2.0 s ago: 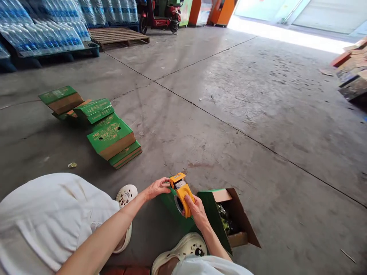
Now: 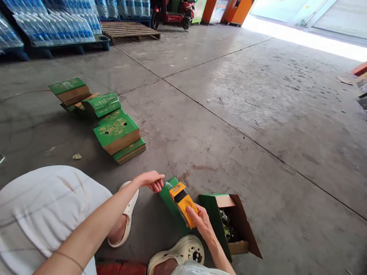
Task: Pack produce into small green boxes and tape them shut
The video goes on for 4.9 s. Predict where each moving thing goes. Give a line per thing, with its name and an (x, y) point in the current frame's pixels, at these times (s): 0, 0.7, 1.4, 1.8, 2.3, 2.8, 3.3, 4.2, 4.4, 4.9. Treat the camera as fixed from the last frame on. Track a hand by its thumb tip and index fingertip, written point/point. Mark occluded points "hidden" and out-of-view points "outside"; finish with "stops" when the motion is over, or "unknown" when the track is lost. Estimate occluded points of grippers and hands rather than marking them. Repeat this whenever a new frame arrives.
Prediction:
left hand: (167, 173)/(161, 183) (169, 187)/(168, 187) (169, 171)/(168, 178) (171, 180)/(165, 183) (171, 188)/(172, 185) (171, 178)/(170, 184) (174, 180)/(169, 191) (181, 187)/(173, 186) (181, 188)/(171, 186) (179, 187)/(174, 189)

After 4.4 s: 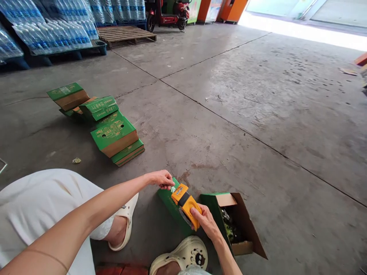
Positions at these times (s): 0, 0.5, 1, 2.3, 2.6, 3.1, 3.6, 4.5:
orange tape dispenser: (186, 205) (187, 206) (187, 206) (190, 220) (191, 221) (185, 228) (189, 232) (188, 233)
left hand: (179, 187)/(170, 186) (177, 186)/(172, 188) (176, 194)/(174, 187) (187, 199)/(199, 190) (188, 201)/(204, 189) (190, 209)/(204, 198) (194, 212)/(193, 216) (182, 210)/(180, 213)
right hand: (190, 207)/(188, 214) (191, 208)/(190, 215) (192, 208)/(190, 215) (198, 203)/(193, 202) (198, 198)/(192, 202) (201, 210)/(201, 212) (209, 218)/(204, 209) (185, 216)/(184, 218)

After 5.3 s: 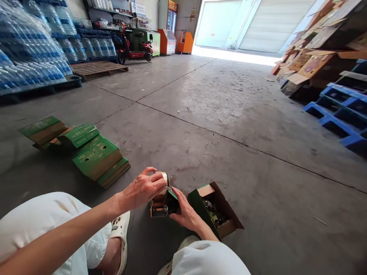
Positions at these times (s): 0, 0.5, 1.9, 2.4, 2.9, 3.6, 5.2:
orange tape dispenser: (160, 197) (169, 187) (181, 205) (181, 200) (176, 201) (176, 199) (175, 215)
small green cardboard box: (172, 204) (172, 204) (172, 204) (172, 204) (172, 204) (172, 204) (161, 207)
left hand: (165, 186)/(164, 189) (168, 175)/(170, 179) (175, 173)/(172, 178) (169, 172)/(167, 176) (170, 174)/(166, 185) (153, 179)/(154, 185) (155, 196)/(154, 204)
right hand: (171, 216)/(171, 189) (169, 207)/(164, 195) (177, 204)/(175, 196) (184, 202)/(177, 200) (177, 200)/(175, 203) (179, 196)/(178, 201) (178, 223)/(188, 227)

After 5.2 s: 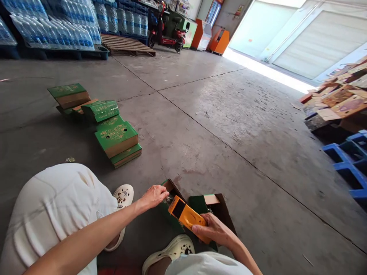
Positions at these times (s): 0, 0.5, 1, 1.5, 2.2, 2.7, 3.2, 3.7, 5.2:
orange tape dispenser: (187, 218) (188, 201) (180, 203) (176, 202) (172, 195) (173, 195) (173, 196) (174, 197) (188, 224)
left hand: (167, 192)/(164, 199) (166, 182)/(165, 189) unknown
right hand: (192, 228)/(197, 232) (191, 206)/(193, 213) (184, 203)/(184, 213) (177, 201)/(182, 211) (172, 193)/(181, 202) (173, 193)/(182, 202) (173, 193)/(175, 202) (174, 196)/(175, 205) (189, 222)/(192, 235)

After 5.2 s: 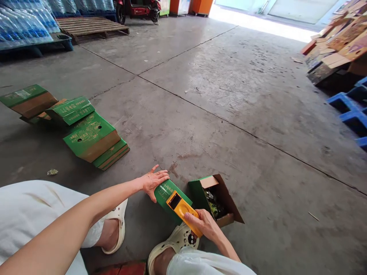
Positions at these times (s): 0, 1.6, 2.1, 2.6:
orange tape dispenser: (184, 213) (195, 224) (208, 240) hidden
small green cardboard box: (170, 199) (161, 196) (154, 193) (153, 194)
left hand: (157, 201)/(170, 178) (166, 219)/(181, 194) (162, 214)/(174, 193) (160, 216)/(178, 196)
right hand: (184, 212)/(191, 223) (195, 225)/(205, 235) (215, 247)/(229, 260) unknown

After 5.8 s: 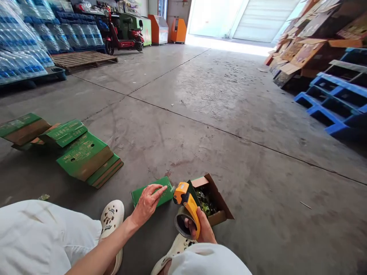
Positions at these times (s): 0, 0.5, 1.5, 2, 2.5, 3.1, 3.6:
orange tape dispenser: hidden (182, 206) (189, 209) (189, 208) (187, 210) (185, 209) (189, 206)
left hand: (160, 195)/(167, 187) (162, 199)/(169, 193) (162, 194)/(175, 191) (159, 198)/(172, 198) (159, 196)/(172, 195) (149, 190)/(158, 185) (170, 188)/(171, 202)

